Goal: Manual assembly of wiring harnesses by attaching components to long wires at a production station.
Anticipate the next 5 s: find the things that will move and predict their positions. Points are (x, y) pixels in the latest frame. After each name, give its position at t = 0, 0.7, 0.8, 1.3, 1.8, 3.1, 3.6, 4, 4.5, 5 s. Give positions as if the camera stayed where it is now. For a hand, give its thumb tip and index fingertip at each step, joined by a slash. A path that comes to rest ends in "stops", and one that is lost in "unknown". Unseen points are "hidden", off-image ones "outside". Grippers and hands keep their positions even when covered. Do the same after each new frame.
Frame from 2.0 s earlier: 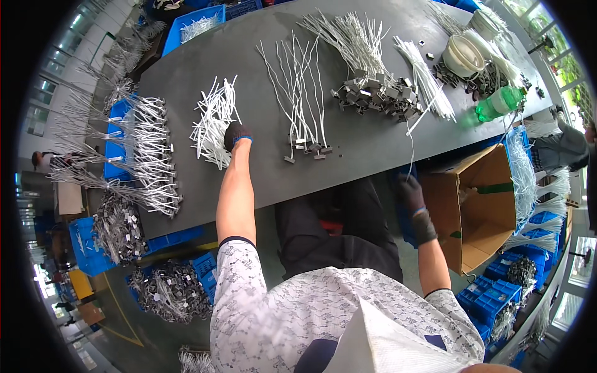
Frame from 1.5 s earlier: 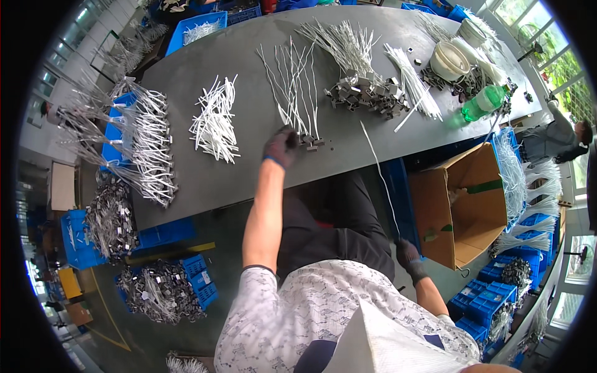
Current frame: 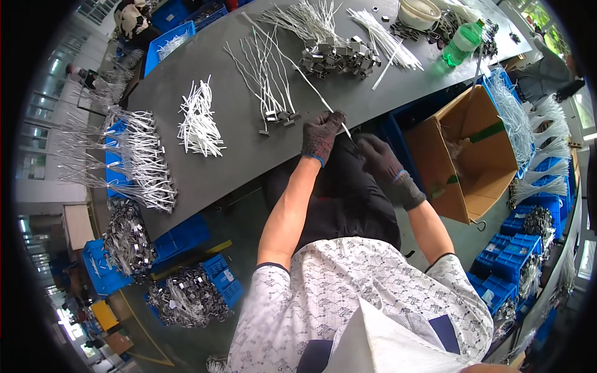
long white wire with metal end piece: (300, 73) (272, 76) (266, 75) hidden hidden hidden hidden hidden hidden hidden
long white wire with metal end piece: hidden hidden hidden (358, 62) (365, 92) (387, 138) (357, 128) (344, 119) (330, 99) (300, 99)
short white sleeve tube: hidden hidden hidden hidden hidden hidden (290, 84) (285, 71) (316, 85) (295, 95)
left hand: (340, 113)/(343, 120) (291, 103)/(292, 110) (276, 105)/(276, 107) (226, 143)/(220, 152) (226, 145)/(222, 152) (343, 70)/(347, 69) (315, 84)/(315, 85) (297, 82)/(302, 83) (338, 99)/(343, 105) (303, 104)/(315, 99)
right hand: (363, 143)/(358, 144) (361, 79)/(373, 66) (360, 68)/(373, 57) (375, 84)/(373, 86) (363, 122)/(363, 125) (413, 209)/(413, 206) (398, 189)/(397, 184) (394, 192)/(393, 188) (376, 169)/(374, 166) (390, 176)/(381, 185)

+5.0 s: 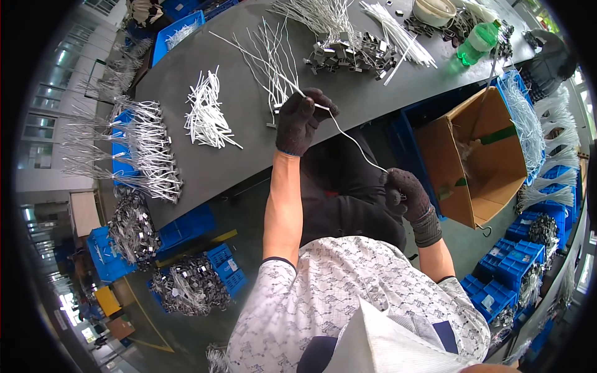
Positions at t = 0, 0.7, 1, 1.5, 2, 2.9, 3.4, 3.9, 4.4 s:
long white wire with metal end piece: (303, 95) (291, 90) (296, 97) (284, 86) (282, 91) (291, 85) (294, 82) (297, 79) (319, 92)
short white sleeve tube: (298, 91) (284, 82) (293, 94) (293, 92) (292, 97) (308, 95) (309, 99) (335, 122) (348, 124)
left hand: (306, 101)/(319, 96) (295, 94)/(306, 96) (307, 108)/(316, 113) (315, 109)/(320, 103) (288, 89)/(293, 87) (324, 99)/(330, 107) (325, 105)/(329, 110) (330, 109)/(337, 115) (359, 130)/(362, 130)
right hand: (395, 176)/(385, 185) (381, 178)/(376, 184) (369, 170)/(366, 165) (366, 174)/(359, 178) (359, 166)/(356, 163) (353, 147)/(351, 143) (351, 148)/(351, 142) (354, 154)/(356, 127) (352, 150)/(367, 115)

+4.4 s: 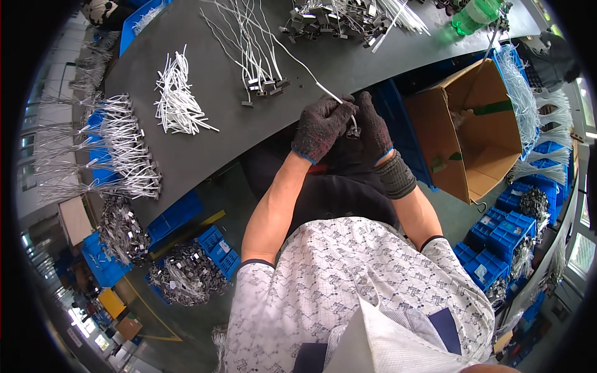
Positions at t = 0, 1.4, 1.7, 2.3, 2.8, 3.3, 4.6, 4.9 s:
long white wire with metal end piece: hidden (386, 87) (384, 122) (342, 86) (315, 58) (283, 61) (276, 58) (280, 43)
short white sleeve tube: hidden (204, 126) (237, 84) (242, 42) (302, 49) (304, 76) (300, 80) (319, 86)
left hand: (350, 106)/(353, 105) (218, 127)/(221, 128) (259, 93)/(259, 92) (271, 42)/(276, 43) (323, 59)/(328, 67) (306, 72)/(312, 77) (300, 77)/(312, 80) (326, 85)/(334, 94)
right hand: (341, 128)/(358, 89) (402, 154)/(401, 150) (407, 190)/(407, 188) (398, 163)/(397, 159) (375, 143)/(373, 139) (370, 139)/(364, 146) (360, 138)/(357, 150) (358, 131)/(351, 140)

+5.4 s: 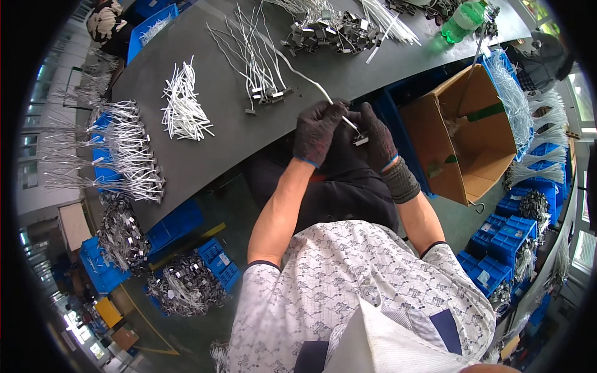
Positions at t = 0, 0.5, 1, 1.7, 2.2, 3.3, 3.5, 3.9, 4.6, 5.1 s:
long white wire with metal end piece: (291, 67) (268, 49) hidden hidden hidden hidden hidden hidden hidden hidden
short white sleeve tube: (336, 107) (291, 83) hidden hidden hidden hidden hidden hidden hidden hidden
long white wire with metal end piece: hidden hidden hidden (357, 56) (352, 63) (358, 98) (380, 127) (349, 122) (346, 118) (300, 103)
short white sleeve tube: hidden hidden hidden hidden (326, 99) (328, 62) (331, 60) (310, 68) (298, 72) (242, 72)
left hand: (341, 107)/(345, 106) (297, 81)/(303, 89) (215, 117)/(213, 120) (212, 129)/(209, 136) (313, 109)/(315, 108) (343, 56)/(351, 56) (345, 62)/(349, 67) (328, 73)/(332, 75) (307, 71)/(311, 75) (271, 79)/(281, 81)
right hand: (349, 144)/(355, 106) (350, 87)/(345, 86) (358, 48)/(364, 50) (379, 92)/(380, 91) (360, 103)/(358, 94) (383, 154)/(382, 151) (410, 188)/(409, 184) (400, 174)/(398, 169) (397, 168)/(395, 166) (376, 161)/(376, 154)

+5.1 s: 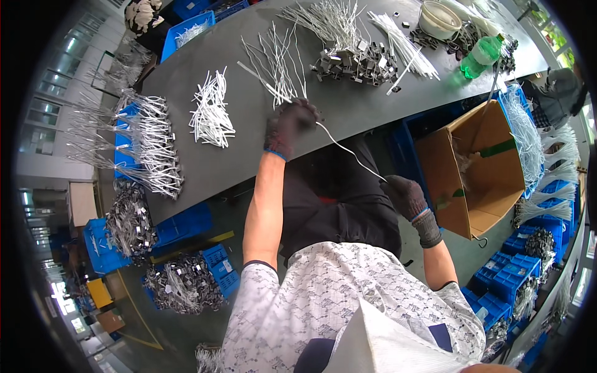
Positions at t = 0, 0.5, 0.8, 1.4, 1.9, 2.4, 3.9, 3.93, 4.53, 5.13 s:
long white wire with metal end piece: (322, 126) (315, 129) (313, 132) (308, 125) (299, 116) (282, 95) hidden hidden hidden hidden
short white sleeve tube: (272, 90) (294, 108) (306, 122) (300, 116) (312, 125) (317, 126) hidden hidden hidden hidden
long white wire with metal end piece: hidden hidden hidden hidden hidden hidden (386, 68) (383, 68) (401, 95) (391, 140)
left hand: (298, 101)/(307, 104) (291, 101)/(298, 105) (303, 113)/(311, 120) (295, 107)/(300, 106) (320, 126)/(325, 134) (316, 117)/(318, 120) (236, 127)/(230, 135) (233, 131)/(225, 140) (229, 143)/(226, 146) (282, 123)/(285, 120)
right hand: (385, 188)/(386, 181) (380, 184)/(379, 194) (377, 179)/(375, 187) (368, 195)/(369, 193) (354, 164)/(354, 175) (352, 159)/(355, 154) (392, 89)/(401, 83) (392, 89)/(399, 84) (398, 145)/(397, 145) (407, 214)/(406, 213)

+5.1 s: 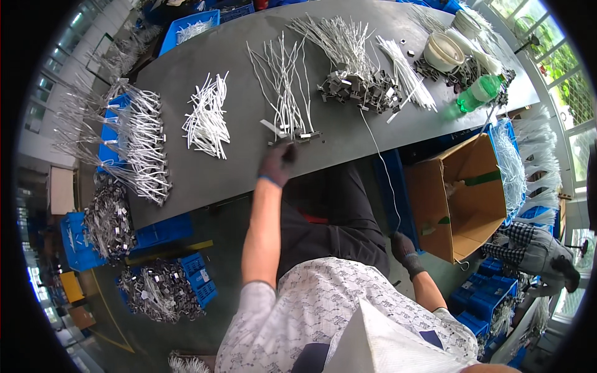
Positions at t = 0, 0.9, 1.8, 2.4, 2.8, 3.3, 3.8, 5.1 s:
long white wire with metal end piece: (384, 166) (350, 139) (324, 102) hidden hidden hidden hidden hidden
short white sleeve tube: (271, 127) (325, 105) (352, 153) hidden hidden hidden hidden hidden
long white wire with metal end piece: hidden hidden hidden hidden (391, 120) (393, 192) (353, 145) (367, 110)
short white sleeve tube: hidden hidden hidden hidden hidden (240, 147) (297, 92) (362, 140)
left hand: (285, 141)/(288, 138) (337, 111)/(339, 114) (361, 166)/(360, 167) (247, 136)/(247, 140) (224, 150)/(218, 156) (246, 154)/(246, 156) (319, 99)/(321, 101) (361, 156)/(362, 158)
right hand: (394, 239)/(393, 238) (387, 216)/(384, 214) (373, 159)/(360, 162) (377, 109)/(387, 107) (384, 148)/(383, 151) (401, 258)/(401, 258) (388, 211)/(388, 210) (365, 170)/(360, 161)

